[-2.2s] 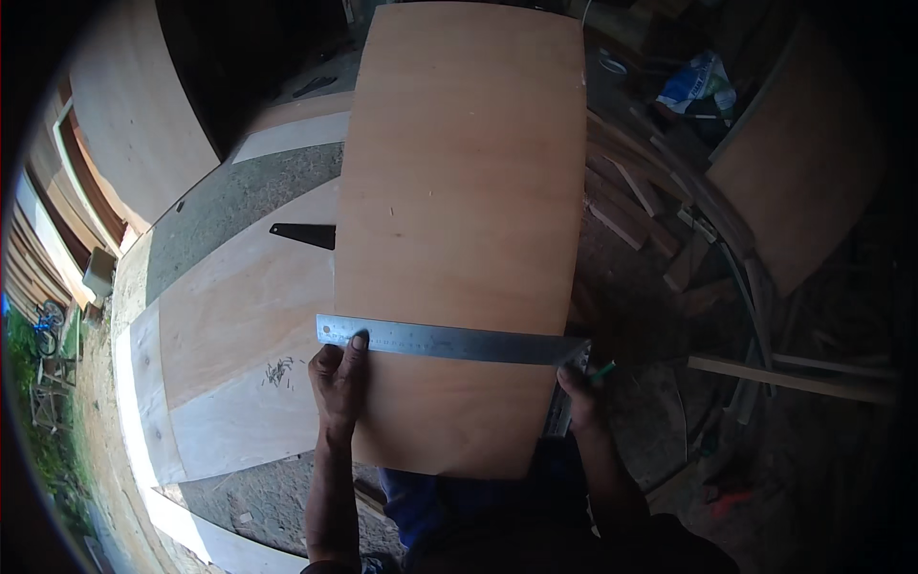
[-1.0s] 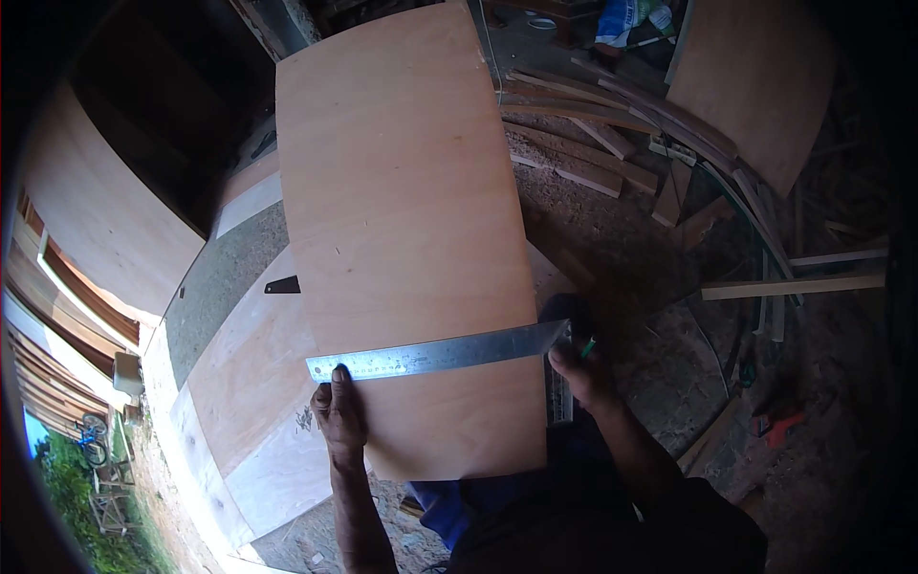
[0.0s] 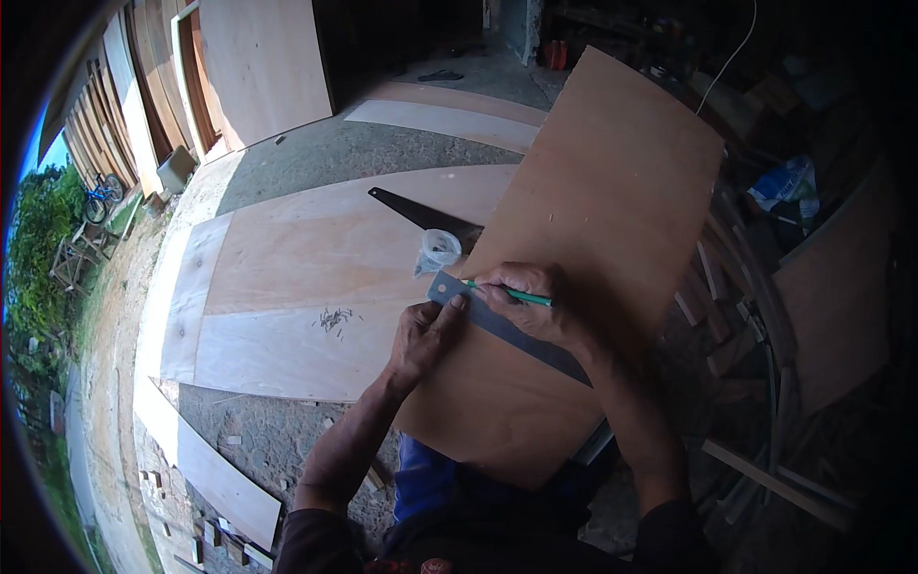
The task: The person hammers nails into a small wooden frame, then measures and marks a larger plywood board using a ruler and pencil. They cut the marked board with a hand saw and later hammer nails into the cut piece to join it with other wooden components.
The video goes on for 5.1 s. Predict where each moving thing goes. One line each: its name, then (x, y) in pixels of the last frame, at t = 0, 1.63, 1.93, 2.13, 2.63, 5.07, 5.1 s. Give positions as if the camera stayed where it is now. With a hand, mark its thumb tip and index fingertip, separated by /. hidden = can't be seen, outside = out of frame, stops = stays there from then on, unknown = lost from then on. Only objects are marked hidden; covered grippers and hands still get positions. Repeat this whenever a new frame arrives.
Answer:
long plywood board: (581, 251) (326, 204) (285, 238) (274, 243) (280, 274) (600, 286) (597, 289)
hand saw with wooden handle: (438, 220) (438, 220) (438, 220) (438, 220) (438, 220) (723, 301) (716, 303)
green-handled hammer: hidden (553, 224) (553, 224) (553, 224) (546, 226) (384, 282) (384, 282)
left hand: (459, 298)/(454, 332) (264, 291)/(282, 293) (247, 325)/(262, 325) (250, 333)/(266, 339) (231, 351)/(229, 362) (583, 247)/(574, 239) (572, 248)/(566, 234)
right hand: (488, 292)/(483, 285) (619, 493)/(627, 490) (629, 503)/(636, 499) (663, 453)/(666, 455) (590, 282)/(592, 262) (662, 431)/(678, 423) (657, 430)/(673, 420)

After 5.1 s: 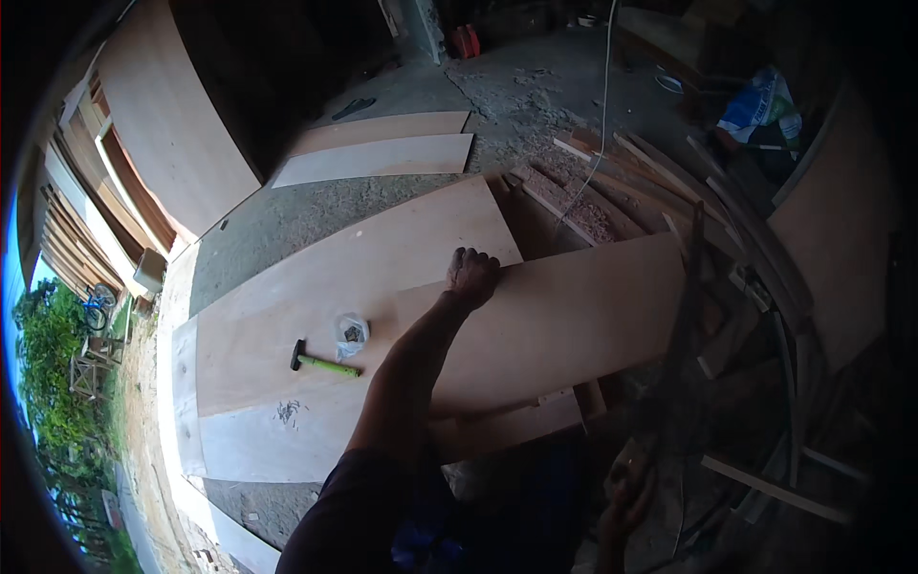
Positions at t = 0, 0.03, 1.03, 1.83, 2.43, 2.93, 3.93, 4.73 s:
long plywood board: (545, 319) (544, 321) (587, 320) (588, 329) (590, 328) (589, 325) (588, 326) (585, 308)
hand saw with wooden handle: (677, 359) (667, 361) (628, 365) (587, 337) (585, 336) (584, 335) (581, 313) (593, 330)
left hand: (514, 279)/(504, 271) (503, 283)/(496, 266) (492, 335)/(468, 306) (538, 284)/(517, 261) (545, 274)/(518, 254) (543, 275)/(520, 256) (542, 276)/(519, 257) (534, 271)/(521, 247)
right hand: (628, 487)/(653, 470) (622, 486)/(647, 467) (595, 468)/(618, 425) (589, 434)/(609, 408) (589, 429)/(611, 404) (589, 430)/(608, 403) (590, 403)/(603, 381) (608, 441)/(625, 415)

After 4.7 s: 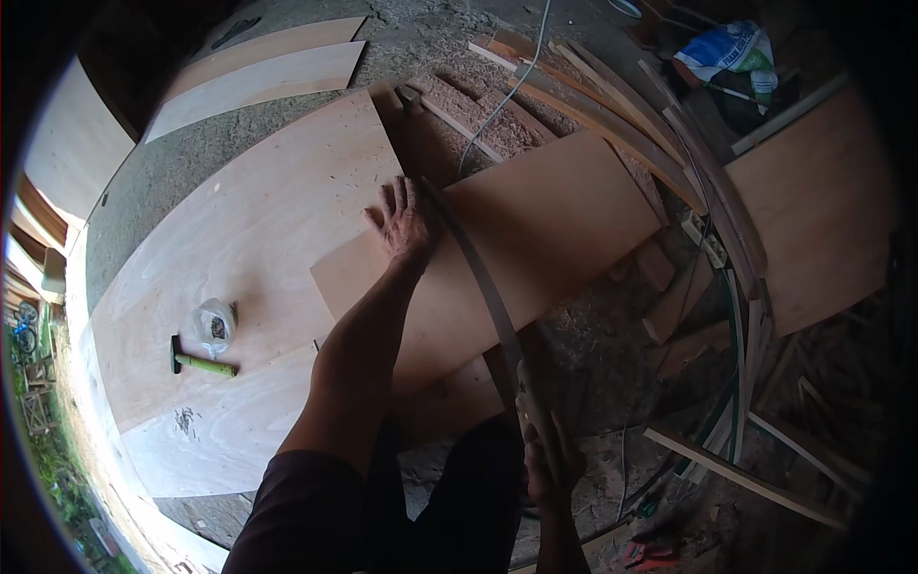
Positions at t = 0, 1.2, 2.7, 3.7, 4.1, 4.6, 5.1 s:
long plywood board: (495, 254) hidden (501, 271) (501, 272) (498, 270) stops
hand saw with wooden handle: (505, 327) (490, 307) (486, 293) (501, 326) (490, 301) (485, 308) (473, 278)
right hand: (532, 450)/(552, 414) (530, 400)/(543, 365) (521, 394)/(536, 360) (534, 420)/(549, 389) (530, 401)/(541, 368) (519, 401)/(534, 367) (506, 363)/(519, 328)

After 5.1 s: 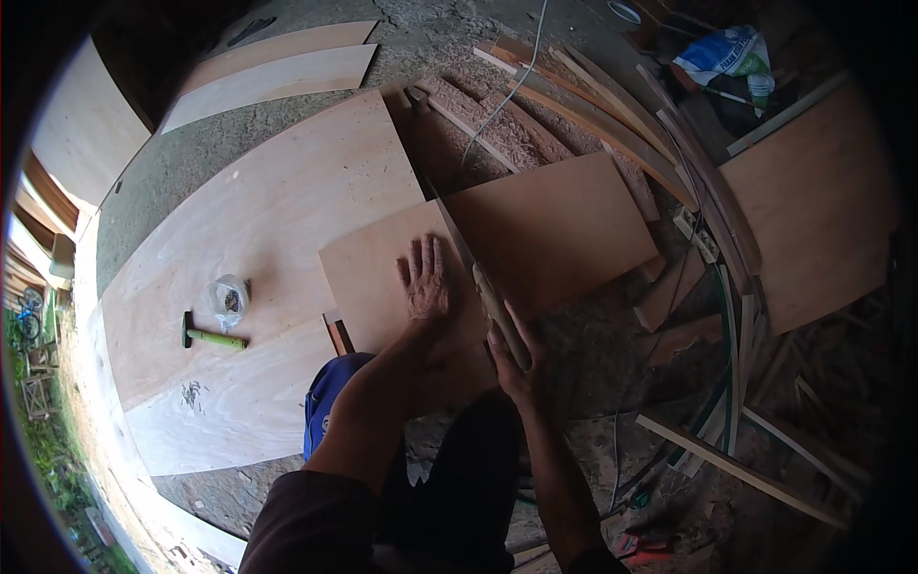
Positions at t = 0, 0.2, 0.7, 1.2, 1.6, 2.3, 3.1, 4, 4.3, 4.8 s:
long plywood board: (495, 253) (491, 257) (496, 258) (492, 255) (488, 244) (485, 230) (476, 230) (477, 230) (482, 231) (485, 234)
hand saw with wooden handle: (470, 258) (489, 300) (494, 307) (492, 306) (480, 284) (491, 306) (512, 371) (506, 340) (490, 305) (500, 311)
left hand: (441, 277)/(434, 240) (439, 275)/(432, 238) (446, 279)/(437, 239) (439, 272)/(429, 234) (460, 329)/(446, 277) (459, 302)/(442, 255) (453, 300)/(432, 253) (455, 300)/(433, 254) stops
right hand: (499, 337)/(512, 305) (519, 382)/(532, 349) (522, 392)/(536, 365) (515, 388)/(529, 359) (502, 361)/(514, 330) (517, 398)/(532, 367) (540, 451)/(555, 424) (535, 429)/(545, 397) (514, 389)/(525, 358) (517, 399)/(532, 367)

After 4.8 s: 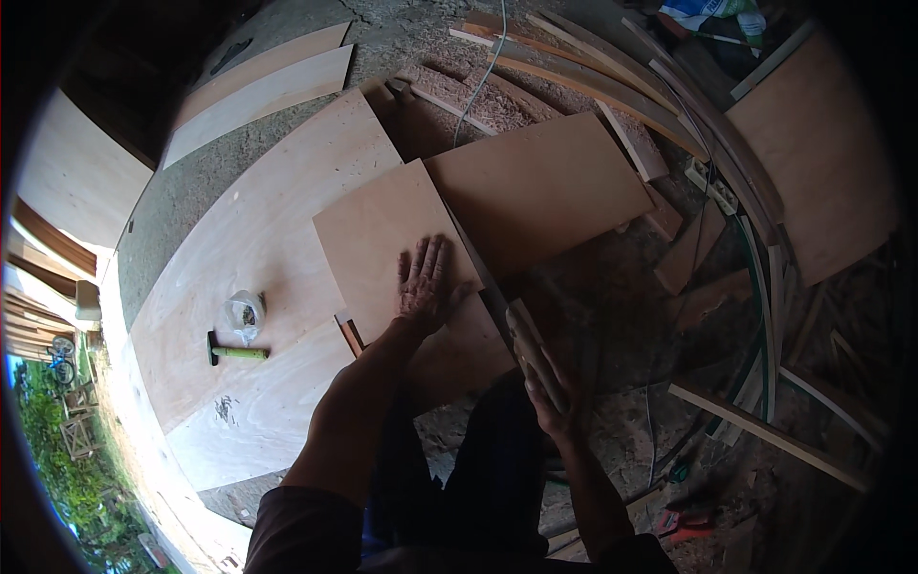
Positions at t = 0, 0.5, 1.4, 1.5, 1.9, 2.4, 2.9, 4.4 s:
long plywood board: (488, 214) (515, 192) stops
small square plywood piece: hidden (393, 246) (384, 244) (385, 248) (456, 342) (433, 322) (445, 322) (441, 317)
hand saw with wooden handle: (501, 291) (522, 287) (598, 236) (604, 214) stops
left hand: (467, 287)/(444, 243) (468, 285)/(444, 242) (388, 312)/(397, 308) (385, 321)/(392, 316) (392, 374)/(401, 364) (387, 358)/(369, 332) (395, 360)/(376, 324) (422, 397)/(402, 352)
right hand: (532, 381)/(546, 346) (544, 387)/(559, 359) (588, 347)/(584, 321) (570, 353)/(576, 328) (518, 342)/(522, 324) (507, 346)/(511, 333) (500, 347)/(504, 344) (506, 341)/(529, 313)

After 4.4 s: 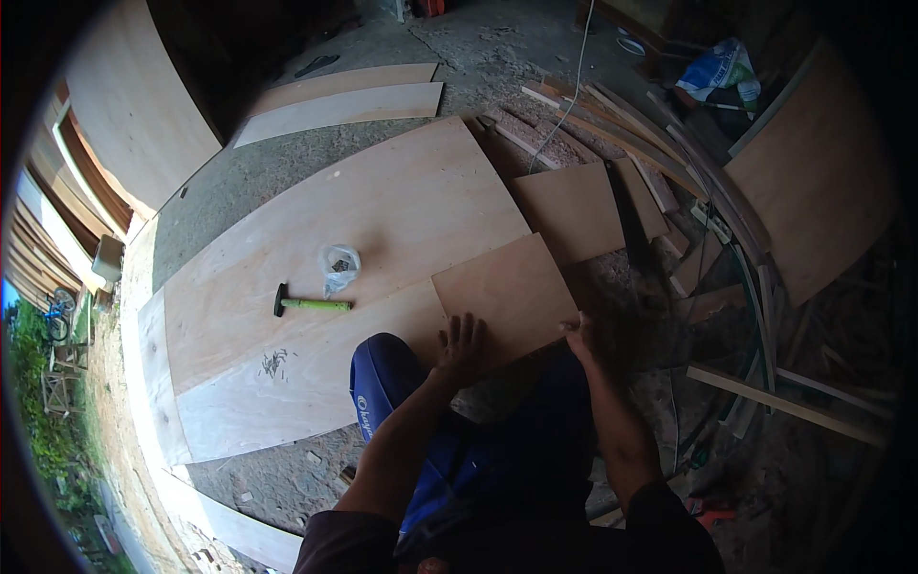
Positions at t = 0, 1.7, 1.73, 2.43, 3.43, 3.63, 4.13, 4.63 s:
small square plywood piece: (506, 300) (488, 307) (496, 307) (502, 309) (496, 306) (494, 307) (503, 310) (488, 303)
left hand: (482, 370)/(474, 322) (484, 326)/(463, 286) (488, 323)/(467, 283) (497, 310)/(475, 274) (514, 289)/(479, 258) (515, 288)/(483, 256) (515, 290)/(506, 258) (514, 305)/(500, 256)
right hand: (555, 326)/(572, 307) (539, 304)/(551, 275) (543, 304)/(556, 277) (550, 309)/(564, 280) (546, 308)/(558, 276) (543, 310)/(555, 280) (601, 331)/(609, 316) (599, 447)/(598, 445)

